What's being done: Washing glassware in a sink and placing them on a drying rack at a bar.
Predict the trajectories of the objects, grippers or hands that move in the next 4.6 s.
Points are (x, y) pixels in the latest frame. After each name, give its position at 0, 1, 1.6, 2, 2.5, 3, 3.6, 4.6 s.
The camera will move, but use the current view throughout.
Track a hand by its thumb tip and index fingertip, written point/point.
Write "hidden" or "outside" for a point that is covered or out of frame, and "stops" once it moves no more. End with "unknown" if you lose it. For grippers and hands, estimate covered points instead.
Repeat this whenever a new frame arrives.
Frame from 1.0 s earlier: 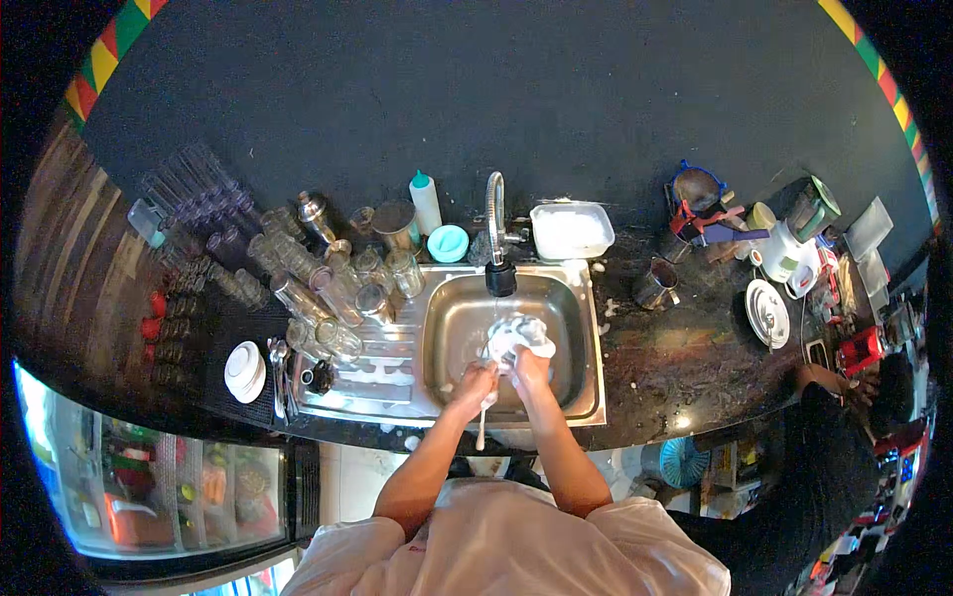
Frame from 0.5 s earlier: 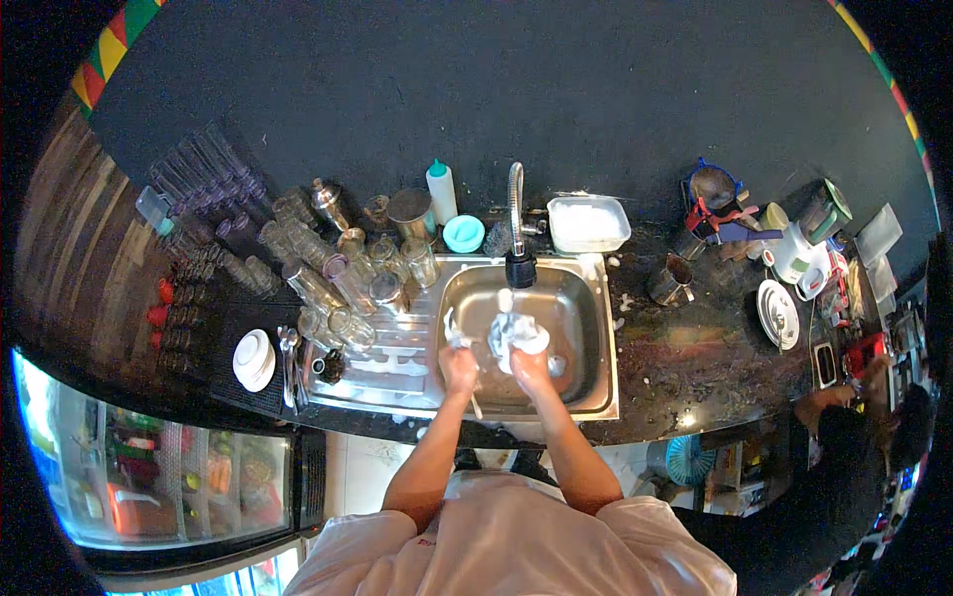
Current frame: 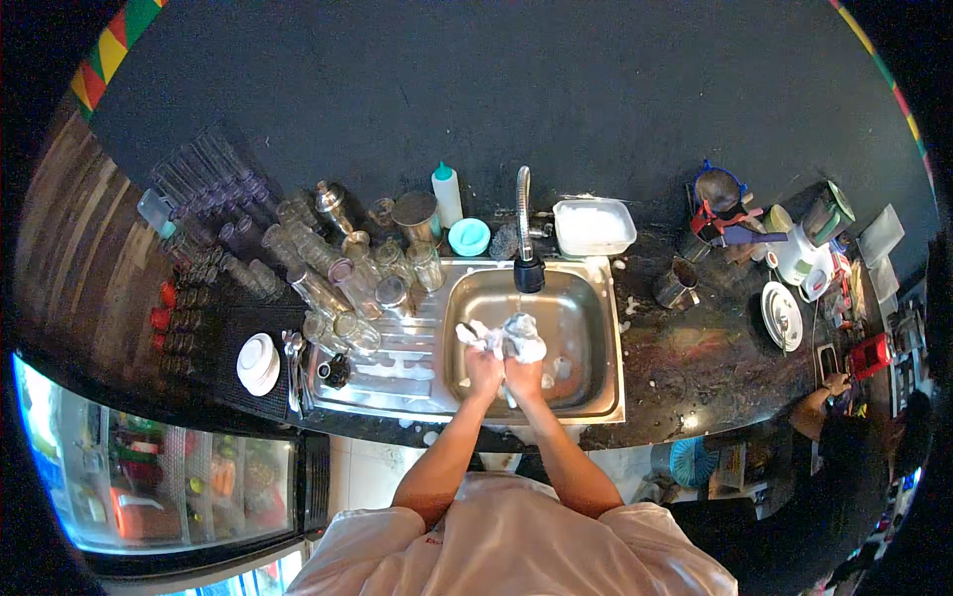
soapy clear drinking glass: (521, 335) (582, 324) (566, 328) (568, 328) (531, 337) (540, 334) (533, 342) (554, 331)
foamy white dishcloth: (479, 338) (513, 358) (529, 351) (529, 352) (509, 359) (509, 350) (493, 339) (508, 365)
left hand: (501, 335)/(504, 345) (520, 367)/(524, 368) (541, 367)/(535, 378) (532, 379)/(533, 375) (505, 376)/(506, 371) (500, 366)/(498, 370) (496, 341)/(501, 339) (516, 368)/(522, 365)
right hand: (516, 346)/(515, 334) (568, 331)/(564, 323) (561, 325)/(563, 317) (567, 329)/(569, 318) (528, 334)/(521, 329) (522, 342)/(511, 337) (518, 350)/(517, 343) (538, 338)/(542, 327)

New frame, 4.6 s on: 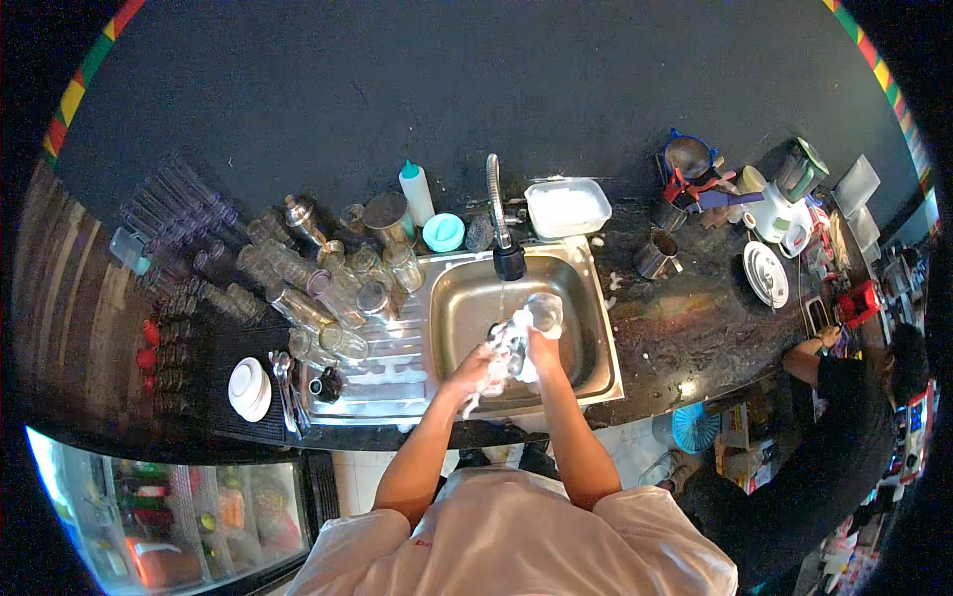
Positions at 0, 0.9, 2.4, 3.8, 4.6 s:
soapy clear drinking glass: (541, 316) (539, 321) (503, 337) (515, 340) (512, 342)
foamy white dishcloth: (499, 356) (506, 357) (484, 359) (475, 333) (465, 331)
left hand: (507, 358)/(513, 354) (517, 355)/(517, 354) (493, 354)/(505, 358) (475, 314)/(480, 313) (475, 310)/(482, 313)
right hand: (525, 325)/(528, 313) (527, 328)/(523, 313) (499, 344)/(496, 334) (513, 358)/(504, 354) (508, 357)/(499, 341)

